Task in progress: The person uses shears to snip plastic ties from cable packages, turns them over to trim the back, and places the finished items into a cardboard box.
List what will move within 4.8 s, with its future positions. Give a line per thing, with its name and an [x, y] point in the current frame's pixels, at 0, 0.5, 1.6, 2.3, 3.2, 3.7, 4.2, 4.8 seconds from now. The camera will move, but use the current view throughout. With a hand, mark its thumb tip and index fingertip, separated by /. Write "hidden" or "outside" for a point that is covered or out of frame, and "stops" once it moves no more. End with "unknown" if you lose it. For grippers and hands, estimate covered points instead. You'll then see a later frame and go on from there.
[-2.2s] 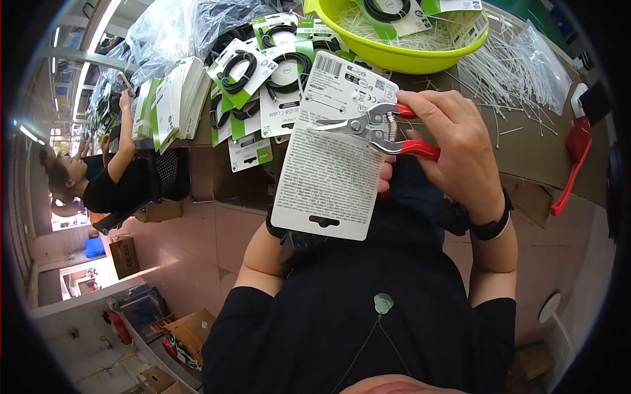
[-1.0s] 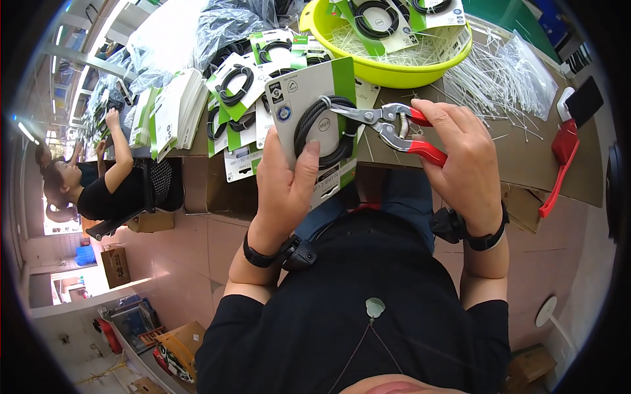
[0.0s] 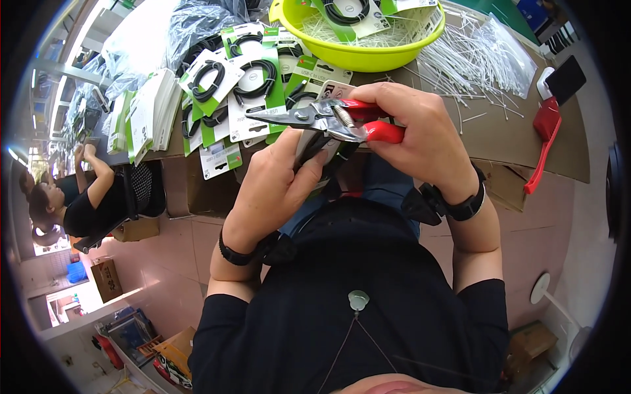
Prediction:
red-handled shears: [333, 119] [428, 51] [439, 105] [374, 110] [356, 129] [349, 103] [398, 82] [366, 123]
green and white cable package: [323, 143] [233, 123] hidden [202, 84] stops
green and white cable package: [349, 13] [349, 13] [262, 12] [284, 100] [296, 102] [316, 105] [301, 125] [275, 87]
left hand: [325, 155]/[320, 128] [223, 113]/[227, 94] [251, 13]/[273, 9] [257, 100]/[329, 105] [263, 96]/[327, 84] [289, 101]/[352, 108] [284, 106]/[324, 94] [267, 101]/[261, 78]
right hand: [363, 128]/[352, 94] [430, 67]/[436, 42] [419, 107]/[432, 87] [405, 127]/[399, 86] [393, 135]/[377, 101] [386, 114]/[373, 71] [391, 113]/[388, 72] [399, 136]/[389, 99]

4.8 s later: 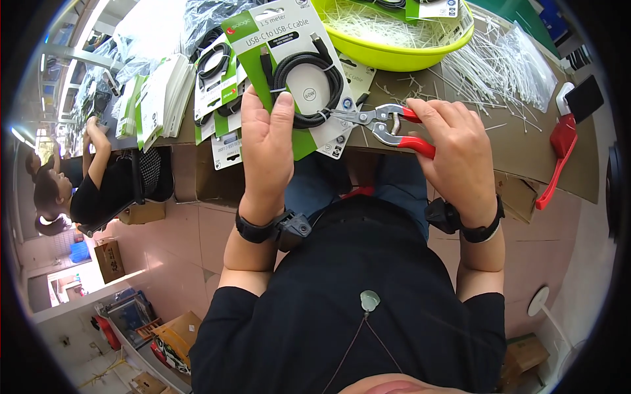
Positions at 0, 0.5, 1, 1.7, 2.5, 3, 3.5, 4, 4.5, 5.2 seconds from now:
red-handled shears: [386, 124] [359, 111] [425, 78] [428, 98] [397, 115] [396, 125] [394, 96] [375, 118] [397, 112] [411, 99]
green and white cable package: [294, 79] [313, 75] [225, 50] [235, 45] [247, 41] stops
green and white cable package: outside outside outside outside [300, 121] [303, 127] [323, 133] [327, 133] [323, 125] [328, 106]
left hand: [285, 94]/[280, 69] [302, 94]/[298, 69] [205, 51]/[200, 42] outside [277, 102]/[344, 103] [285, 102]/[354, 107] [306, 104]/[374, 125] [312, 111]/[372, 128] [316, 107]/[371, 114] [315, 117]/[318, 88]
right hand: [419, 140]/[413, 101] [389, 128]/[384, 92] [415, 101]/[429, 77] [428, 110]/[444, 90] [431, 131]/[425, 91] [427, 142]/[419, 106] [430, 113]/[425, 75] [419, 127]/[404, 84] [416, 132]/[402, 94] [440, 123]/[439, 80]

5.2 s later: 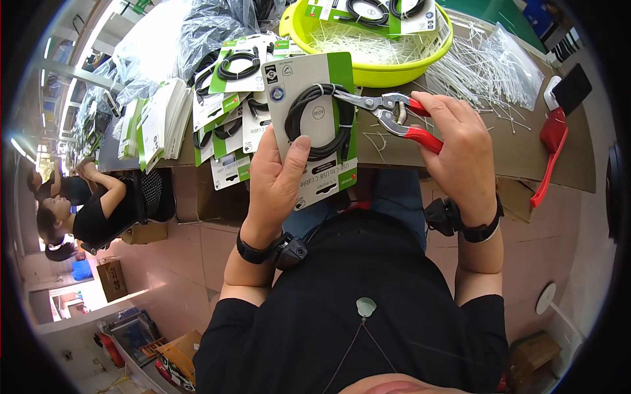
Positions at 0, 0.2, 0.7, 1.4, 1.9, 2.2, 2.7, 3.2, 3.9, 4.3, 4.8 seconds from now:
red-handled shears: [392, 113] [391, 111] [404, 105] [347, 120] [422, 115] [415, 114] [426, 119] [392, 115] [382, 114] [378, 116] [383, 138]
green and white cable package: [315, 126] [311, 121] [314, 119] [336, 144] [240, 62] stops
green and white cable package: [410, 14] [410, 14] [410, 14] [410, 14] [410, 14] outside [305, 31] [308, 110] [341, 112] [349, 112] [329, 110]
left hand: [303, 137]/[305, 110] [303, 139]/[298, 112] [311, 146]/[297, 117] [329, 167]/[324, 139] [274, 23]/[250, 6] [429, 10]/[396, 10] [276, 34]/[289, 32] [280, 121]/[295, 107] [315, 123]/[329, 110] [325, 126]/[338, 113] [301, 114]/[319, 105]
right hand: [423, 133]/[418, 93] [424, 133]/[417, 91] [401, 140]/[398, 108] [385, 122]/[378, 94] [425, 130]/[433, 103] [420, 131]/[430, 103] [424, 134]/[433, 103] [428, 132]/[419, 92] [417, 121]/[407, 86] [414, 133]/[401, 99] [426, 136]/[406, 107]

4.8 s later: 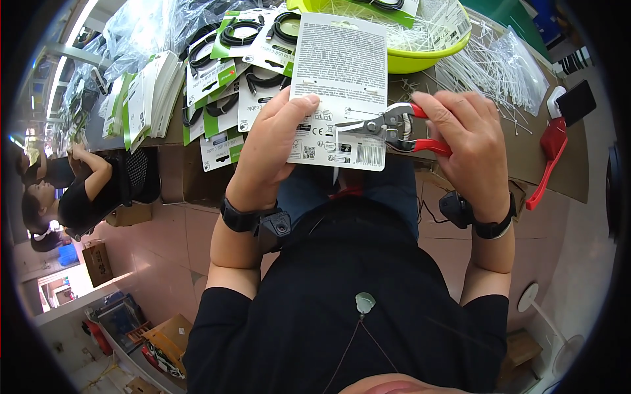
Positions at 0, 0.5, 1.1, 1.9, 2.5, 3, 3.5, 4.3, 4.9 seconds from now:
red-handled shears: [394, 127] [457, 64] [447, 79] [372, 119] [373, 64] [398, 72] [447, 103] [447, 103] [404, 105]
green and white cable package: [338, 92] [386, 54] [361, 82] [287, 49] [287, 39] [217, 41] [236, 43] [270, 48] [270, 48]
green and white cable package: [385, 7] [385, 7] [385, 7] [385, 7] [385, 7] [385, 7] outside outside [312, 100]
left hand: [308, 93]/[327, 86] [363, 111]/[366, 79] [338, 96]/[332, 72] [294, 83]/[282, 61] [306, 85]/[294, 57] [199, 60]/[194, 52] [354, 4]/outside outside [281, 92]/[297, 82]
right hand: [438, 130]/[423, 98] [399, 102]/[405, 74] [399, 94]/[407, 76] [401, 142]/[400, 106] [354, 98]/[358, 79] [369, 100]/[375, 80] [430, 105]/[444, 91] [426, 107]/[440, 91] [439, 125]/[436, 82]

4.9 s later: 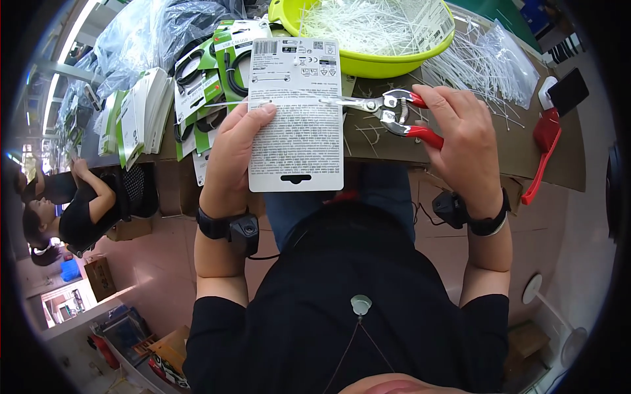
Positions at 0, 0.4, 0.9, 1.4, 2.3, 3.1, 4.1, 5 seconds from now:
red-handled shears: [390, 111] [389, 117] [397, 96] [377, 120] [442, 71] [375, 114] [413, 72] [428, 103]
green and white cable package: [296, 114] [301, 118] [333, 132] [338, 133] [347, 95] [277, 72] [211, 66] [229, 69]
green and white cable package: [429, 24] [429, 24] [429, 24] [429, 24] [429, 24] [429, 24] [429, 24] outside
left hand: [267, 107]/[283, 95] [275, 113]/[291, 96] [307, 129]/[321, 109] [320, 132]/[335, 110] [279, 81]/[287, 48] [259, 88]/[265, 68] [187, 66]/[199, 60] outside
right hand: [427, 128]/[421, 86] [421, 140]/[412, 101] [431, 113]/[426, 74] [423, 123]/[405, 85] [396, 106]/[387, 80] [414, 130]/[404, 91] [402, 84]/[413, 61] [413, 110]/[423, 91]

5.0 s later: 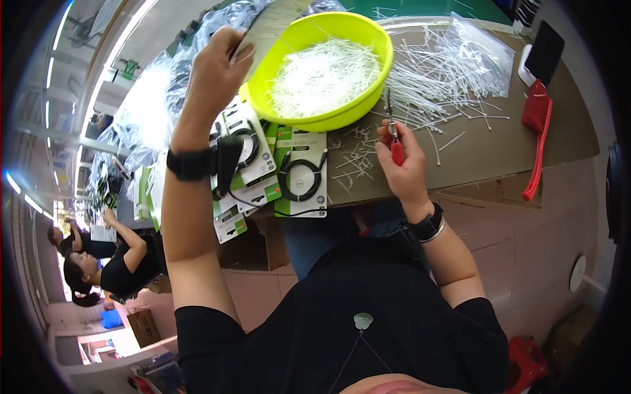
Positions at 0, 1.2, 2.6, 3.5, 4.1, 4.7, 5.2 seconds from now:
red-handled shears: [393, 133] [359, 162] [335, 169] [373, 110] [330, 181] [329, 181] [333, 176]
green and white cable package: [271, 30] [288, 183] [316, 189] [309, 161] [238, 159] [232, 160] [239, 155]
left hand: [261, 59]/[254, 45] [261, 182]/[277, 164] [297, 194]/[309, 168] [262, 164]/[262, 130] [232, 162]/[230, 145] [236, 168]/[229, 153] [237, 161]/[233, 141]
right hand: [380, 145]/[386, 123] [399, 162]/[374, 130] [379, 158]/[343, 133] [339, 156]/[337, 123] [366, 192]/[346, 161] [365, 188]/[344, 157] [365, 180]/[344, 150]

